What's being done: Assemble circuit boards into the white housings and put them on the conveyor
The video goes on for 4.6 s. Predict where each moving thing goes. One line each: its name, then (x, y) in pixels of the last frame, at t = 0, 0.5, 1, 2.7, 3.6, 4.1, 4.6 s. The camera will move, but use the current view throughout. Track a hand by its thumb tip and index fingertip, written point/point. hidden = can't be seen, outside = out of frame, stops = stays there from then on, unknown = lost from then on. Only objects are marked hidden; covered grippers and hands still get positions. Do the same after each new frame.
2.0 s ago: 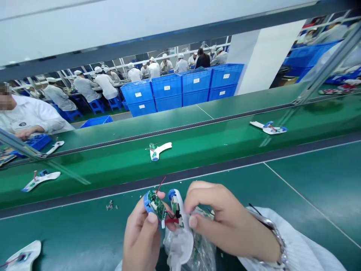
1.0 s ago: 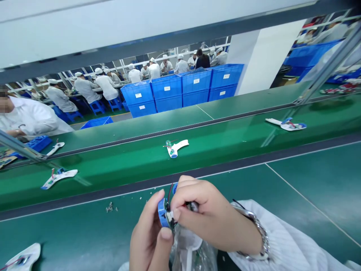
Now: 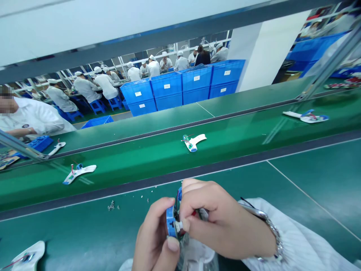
white housing with circuit board: hidden hidden (186, 225) (231, 130) stops
white housing with circuit board: (195, 142) (195, 142) (195, 142) (207, 165) (184, 219) (174, 220) (172, 221)
right hand: (186, 212)/(198, 232) (189, 213)/(201, 231) (189, 217)/(202, 227) (223, 170)/(218, 163) (178, 213)/(189, 224) (186, 217)/(179, 217) (171, 219)/(169, 220)

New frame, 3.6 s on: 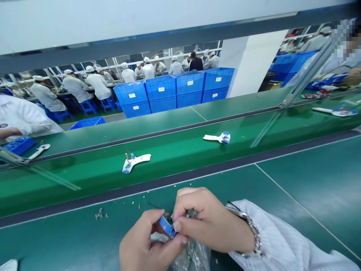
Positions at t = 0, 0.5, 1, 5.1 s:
white housing with circuit board: (175, 228) (165, 230) (163, 231) (195, 141)
white housing with circuit board: (135, 161) (135, 161) (135, 161) (206, 155)
left hand: (179, 226)/(167, 218) (155, 222)/(149, 208) (152, 212)/(150, 204) (177, 205)/(163, 187)
right hand: (170, 221)/(180, 233) (178, 226)/(170, 226) (162, 228)/(159, 229) (213, 155)/(212, 158)

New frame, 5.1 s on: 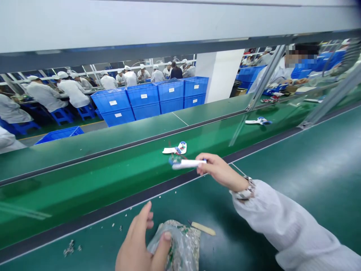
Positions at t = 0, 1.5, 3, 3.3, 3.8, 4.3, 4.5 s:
left hand: (160, 222)/(146, 203) (168, 259)/(152, 246) (141, 243)/(133, 220) (146, 253)/(141, 223) (150, 254)/(147, 223) (146, 255)/(148, 221) (147, 255)/(149, 223)
right hand: (193, 162)/(194, 165) (149, 270)/(159, 259) (147, 228)/(148, 249) (154, 236)/(169, 253) (161, 248)/(178, 256) (161, 245)/(179, 257) (163, 245)/(180, 255)

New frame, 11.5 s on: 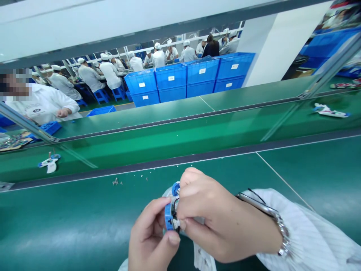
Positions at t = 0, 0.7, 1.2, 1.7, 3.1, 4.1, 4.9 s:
white housing with circuit board: (191, 227) (183, 219) (185, 209) hidden (276, 122) stops
clear plastic bag of small parts: (188, 218) (188, 218) (188, 218) (188, 218) (190, 219) (207, 211) (225, 217)
left hand: (177, 228)/(170, 200) (183, 219)/(170, 195) (188, 211)/(173, 195) (163, 194)/(160, 184) (167, 194)/(164, 192) (152, 179)/(148, 175) (149, 189)/(148, 188)
right hand: (189, 219)/(205, 231) (183, 210)/(189, 229) (185, 209)/(194, 228) unknown

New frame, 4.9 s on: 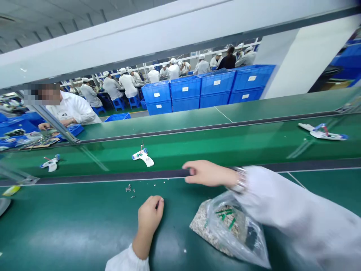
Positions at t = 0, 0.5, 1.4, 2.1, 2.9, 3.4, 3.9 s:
white housing with circuit board: (143, 157) (156, 170) outside hidden outside hidden hidden
left hand: (162, 199)/(160, 198) (160, 197)/(160, 199) (209, 241)/(190, 216) outside/(221, 250) (220, 240)/(217, 232) outside/(211, 230) outside/(232, 250)

